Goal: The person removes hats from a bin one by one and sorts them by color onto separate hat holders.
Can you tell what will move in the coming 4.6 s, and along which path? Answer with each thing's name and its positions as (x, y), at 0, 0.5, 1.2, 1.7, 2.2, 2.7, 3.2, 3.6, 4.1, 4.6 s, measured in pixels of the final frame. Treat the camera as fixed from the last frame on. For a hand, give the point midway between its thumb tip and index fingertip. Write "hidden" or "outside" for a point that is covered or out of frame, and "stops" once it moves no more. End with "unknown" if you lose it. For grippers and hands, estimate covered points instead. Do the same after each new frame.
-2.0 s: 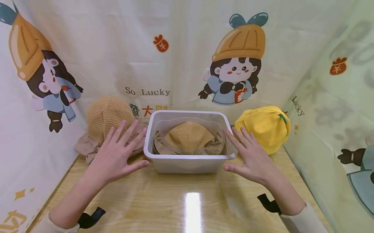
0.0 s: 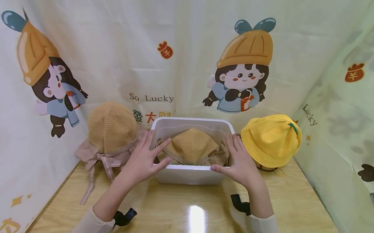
left hand: (169, 150) (171, 150) (188, 140) (197, 140) (198, 143) (199, 146) (198, 147) (196, 145) (197, 140) (193, 142)

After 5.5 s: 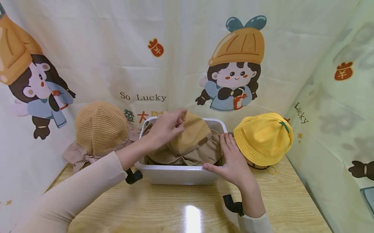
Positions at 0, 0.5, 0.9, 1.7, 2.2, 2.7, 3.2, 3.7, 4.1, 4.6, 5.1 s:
tan straw hat with khaki cloth brim: (186, 140) (184, 126) (182, 124) (169, 123) (156, 122) (146, 115) (121, 103) (93, 96) (84, 103) (88, 112) (95, 115)
left hand: (184, 118) (178, 106) (173, 103) (157, 92) (146, 89) (125, 80) (90, 62) (57, 59) (51, 65) (61, 71) (72, 72)

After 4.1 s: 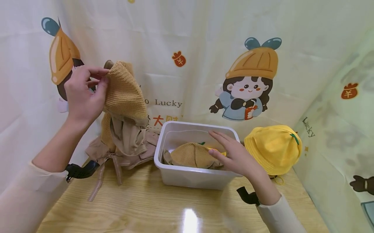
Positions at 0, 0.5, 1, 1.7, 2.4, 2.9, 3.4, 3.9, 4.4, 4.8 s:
tan straw hat with khaki cloth brim: (126, 106) (130, 113) (138, 116) (141, 129) (154, 136) (151, 132) (138, 125) (132, 117) (127, 113) (124, 113)
left hand: (102, 72) (111, 77) (123, 80) (140, 97) (146, 103) (138, 106) (122, 92) (112, 80) (108, 77) (106, 77)
right hand: (208, 143) (165, 108) (149, 98) (146, 102) (155, 104) (162, 102) (163, 94) (159, 86) (151, 85) (148, 87)

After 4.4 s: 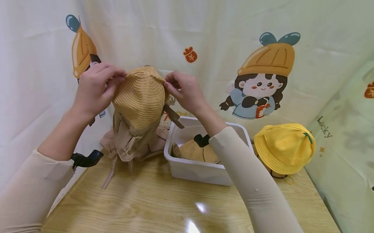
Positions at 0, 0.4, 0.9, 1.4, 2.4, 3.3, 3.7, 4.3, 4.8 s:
tan straw hat with khaki cloth brim: (139, 110) (137, 110) (135, 115) (133, 116) (132, 120) (131, 124) stops
left hand: (122, 74) (119, 74) (117, 81) (116, 83) (116, 91) (135, 105) (134, 106) (132, 110) (133, 112)
right hand: (163, 83) (160, 84) (157, 91) (154, 92) (151, 99) (131, 98) (130, 100) (128, 104) unknown

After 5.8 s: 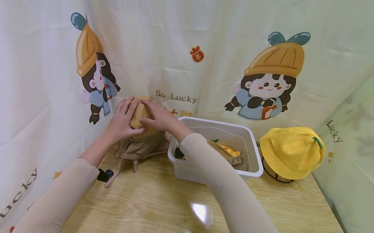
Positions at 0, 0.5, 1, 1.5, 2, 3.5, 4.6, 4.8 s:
left hand: (140, 115) (137, 111) (138, 109) (139, 110) (139, 109) (176, 122) (207, 141) (208, 143)
right hand: (138, 109) (137, 107) (138, 106) (138, 107) (149, 110) (224, 124) (241, 151) (240, 152)

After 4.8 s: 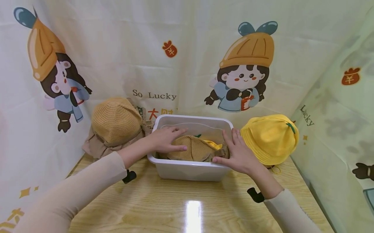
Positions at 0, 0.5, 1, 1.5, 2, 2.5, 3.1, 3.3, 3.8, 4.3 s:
tan straw hat with khaki cloth brim: (192, 149) (192, 149) (192, 149) (192, 149) (191, 147) (191, 147) (192, 146) (192, 144) (192, 139) (191, 132)
left hand: (187, 139) (189, 142) (188, 146) (186, 146) (184, 138) (186, 137) (185, 137) (184, 136) (184, 130) (184, 122)

